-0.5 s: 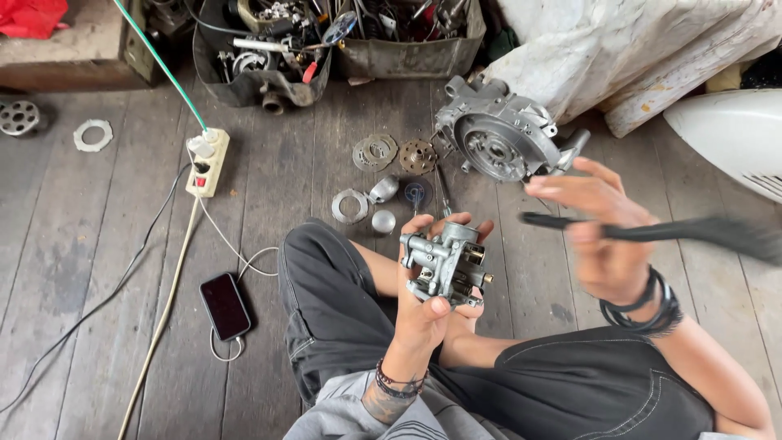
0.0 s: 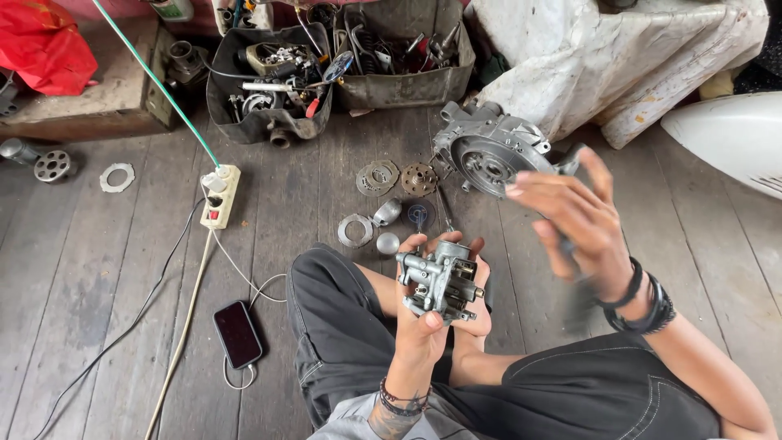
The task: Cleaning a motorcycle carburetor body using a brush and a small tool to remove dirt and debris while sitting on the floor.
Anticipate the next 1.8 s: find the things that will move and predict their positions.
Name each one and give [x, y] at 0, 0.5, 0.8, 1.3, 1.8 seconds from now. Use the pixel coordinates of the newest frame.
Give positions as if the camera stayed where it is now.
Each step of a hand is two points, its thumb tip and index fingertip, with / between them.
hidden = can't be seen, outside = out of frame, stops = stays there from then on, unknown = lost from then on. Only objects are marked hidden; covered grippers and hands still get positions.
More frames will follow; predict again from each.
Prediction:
silver metal carburetor body: [439, 282] [440, 285] [429, 274] [433, 293] [429, 297]
black cleaning brush: [575, 269] [524, 239] [550, 248] [506, 282] [497, 274]
left hand: [442, 318]/[423, 236] [435, 316]/[429, 235] [420, 303]/[414, 232] [440, 343]/[419, 243] [432, 357]/[414, 246]
right hand: [531, 213]/[508, 199] [521, 222]/[507, 192] [545, 260]/[550, 247] [514, 282]/[526, 270] [502, 279]/[522, 264]

